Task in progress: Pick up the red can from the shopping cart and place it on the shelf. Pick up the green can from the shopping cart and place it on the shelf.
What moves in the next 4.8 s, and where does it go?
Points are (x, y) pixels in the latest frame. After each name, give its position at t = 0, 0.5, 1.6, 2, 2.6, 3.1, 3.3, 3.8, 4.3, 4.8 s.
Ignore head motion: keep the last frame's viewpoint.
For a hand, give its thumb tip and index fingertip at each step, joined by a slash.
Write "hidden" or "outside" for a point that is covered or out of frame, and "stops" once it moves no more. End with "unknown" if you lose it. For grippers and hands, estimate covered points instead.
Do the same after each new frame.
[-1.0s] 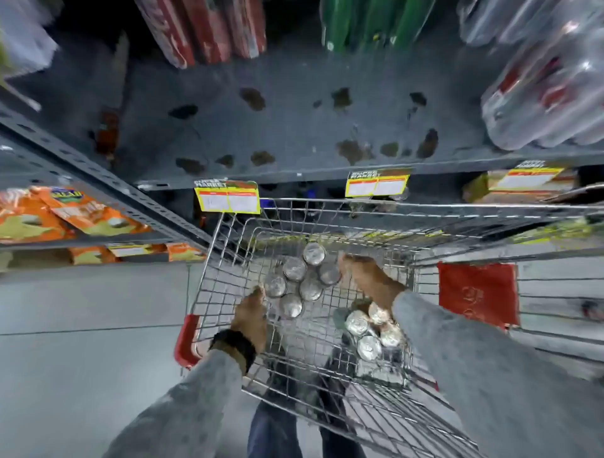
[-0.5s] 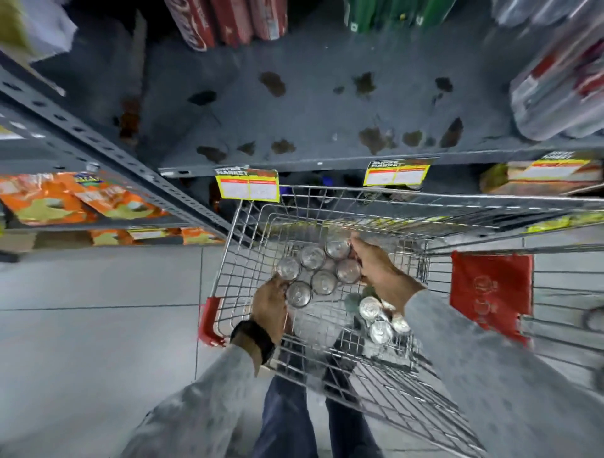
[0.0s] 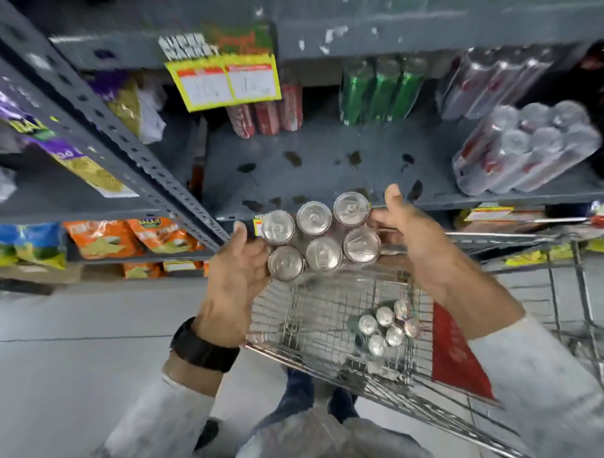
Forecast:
six-pack of red cans: (319, 240) (273, 162) (263, 164) stops
six-pack of green cans: (387, 330) (387, 330) (387, 330) (391, 324) (427, 262) (404, 143) (398, 141) (396, 147) (403, 154) (403, 156)
left hand: (246, 227)/(281, 244) (208, 123)/(232, 150) (344, 305)/(345, 326) (357, 309)/(378, 321) (357, 242)/(379, 264) (367, 113)/(374, 139) (358, 117)/(370, 136) (366, 154)/(356, 150) (361, 157)/(359, 154) (363, 157)/(358, 157)
right hand: (385, 188)/(358, 225) (300, 92)/(300, 120) (410, 294)/(408, 309) (412, 295)/(411, 312) (502, 218)/(484, 235) (432, 95)/(441, 112) (422, 101)/(427, 118) (443, 125)/(420, 142) (447, 146)/(431, 158) (450, 146)/(433, 159)

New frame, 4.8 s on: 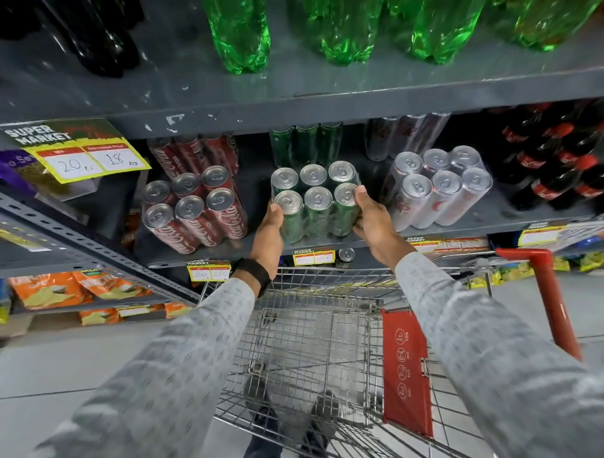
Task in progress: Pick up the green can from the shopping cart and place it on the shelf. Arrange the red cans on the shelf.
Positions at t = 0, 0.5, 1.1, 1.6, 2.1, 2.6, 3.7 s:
six-pack of red cans: (193, 210) (193, 210) (193, 210) (193, 210) (206, 207) (207, 212) (208, 213)
left hand: (277, 203)/(280, 201) (277, 201)/(282, 201) (273, 198)/(280, 202) (255, 213)/(244, 195) (146, 206)/(166, 215) (134, 211)/(162, 217) (149, 216)/(163, 215)
right hand: (357, 189)/(343, 202) (356, 189)/(342, 201) (355, 187)/(341, 200) (347, 178)/(362, 169) (217, 192)/(229, 187) (216, 208)/(221, 205) (218, 209)/(222, 205)

